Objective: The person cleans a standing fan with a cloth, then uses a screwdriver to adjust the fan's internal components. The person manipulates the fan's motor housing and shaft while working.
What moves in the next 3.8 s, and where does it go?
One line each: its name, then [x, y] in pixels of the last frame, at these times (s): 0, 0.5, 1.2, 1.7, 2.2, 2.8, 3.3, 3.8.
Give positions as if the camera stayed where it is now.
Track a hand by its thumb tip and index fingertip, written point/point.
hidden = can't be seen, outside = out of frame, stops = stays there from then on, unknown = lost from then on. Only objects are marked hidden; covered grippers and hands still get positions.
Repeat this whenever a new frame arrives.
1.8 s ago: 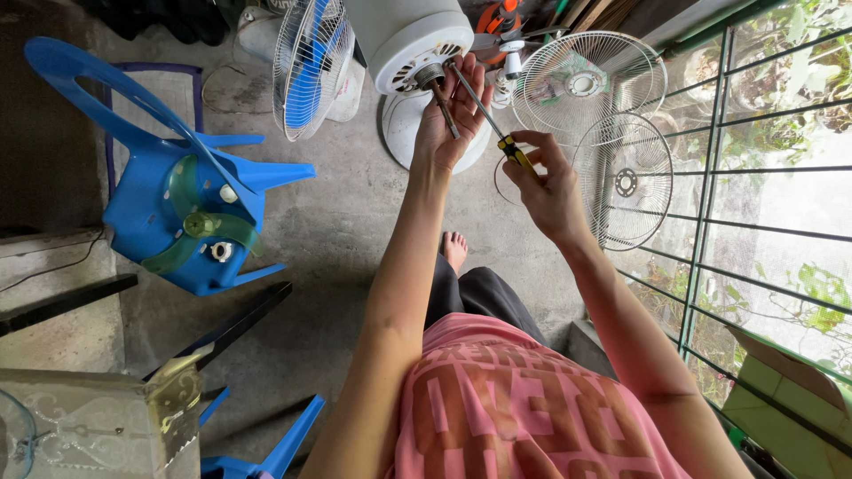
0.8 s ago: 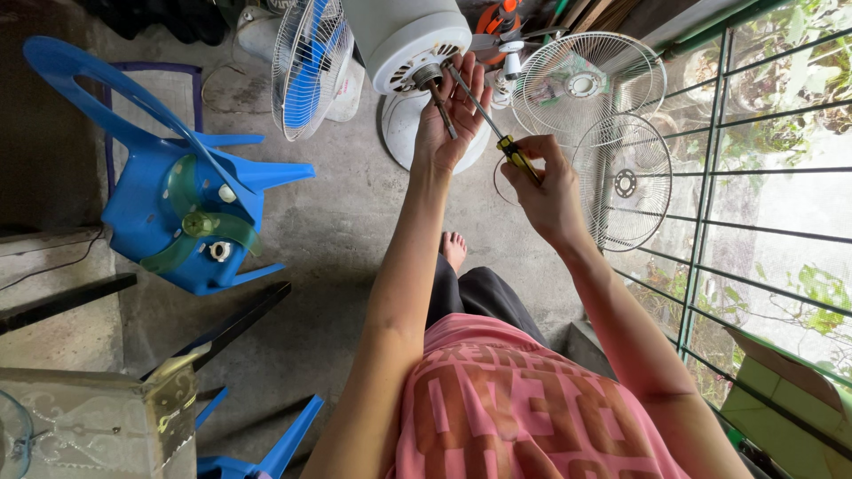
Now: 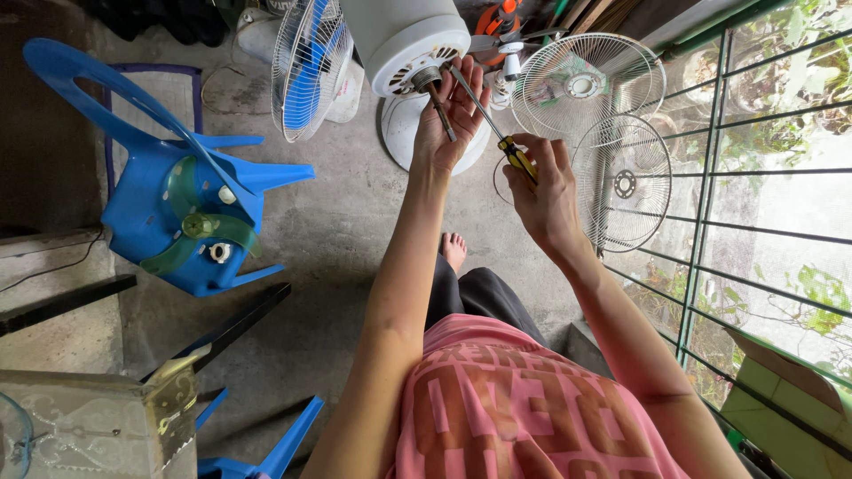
screwdriver with yellow and black handle: [501, 137] [504, 155] [396, 248] [281, 357] [241, 386] [366, 301] [478, 246] [489, 213]
small dark screw: [449, 65] hidden hidden hidden [135, 426] [118, 470] stops
left hand: [445, 76]/[457, 63] [459, 95]/[468, 88] [291, 236]/[290, 233] [169, 408]/[169, 409] [134, 438]/[122, 446] [190, 310]/[194, 303] [379, 224]/[374, 212] [409, 140]/[360, 101]
right hand: [508, 167]/[516, 136] [512, 187]/[523, 162] [422, 256]/[417, 248] [302, 358]/[300, 351] [259, 390]/[259, 382] [375, 325]/[378, 316] [479, 269]/[485, 260] [491, 239]/[504, 216]

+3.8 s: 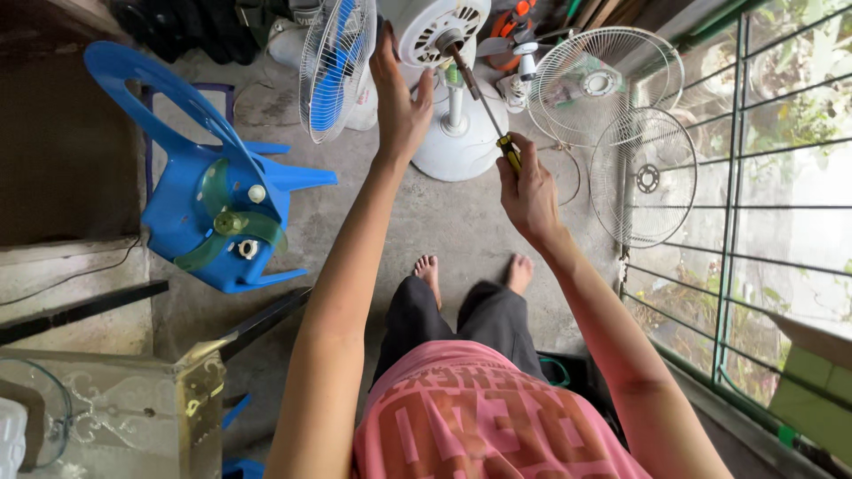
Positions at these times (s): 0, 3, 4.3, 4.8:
screwdriver with yellow and black handle: [501, 134] [486, 133] [485, 124] [496, 116]
left hand: [428, 71]/[385, 26] [449, 56]/[440, 59] [448, 60]/[428, 35] [461, 73]/[432, 47]
right hand: [503, 160]/[515, 137] [492, 149]/[489, 129] [493, 135]/[475, 142] [492, 136]/[506, 124]

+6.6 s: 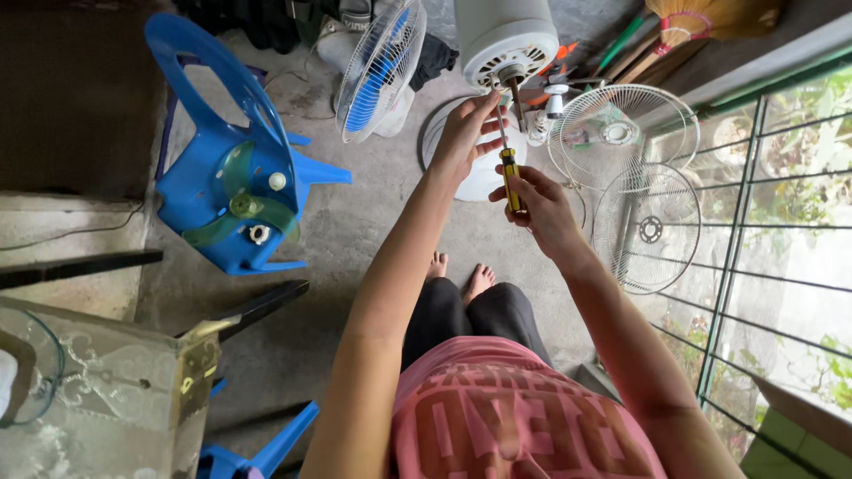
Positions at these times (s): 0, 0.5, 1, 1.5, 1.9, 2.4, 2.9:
left hand: [497, 93]/[501, 104] [498, 108]/[502, 112] [485, 88]/[495, 94] [480, 85]/[489, 89] [479, 82]/[487, 90] stops
right hand: [517, 177]/[502, 171] [517, 167]/[491, 172] [501, 173]/[503, 169] [497, 177]/[501, 166] [513, 164]/[494, 158] [502, 168]/[500, 154] [494, 173]/[503, 155]

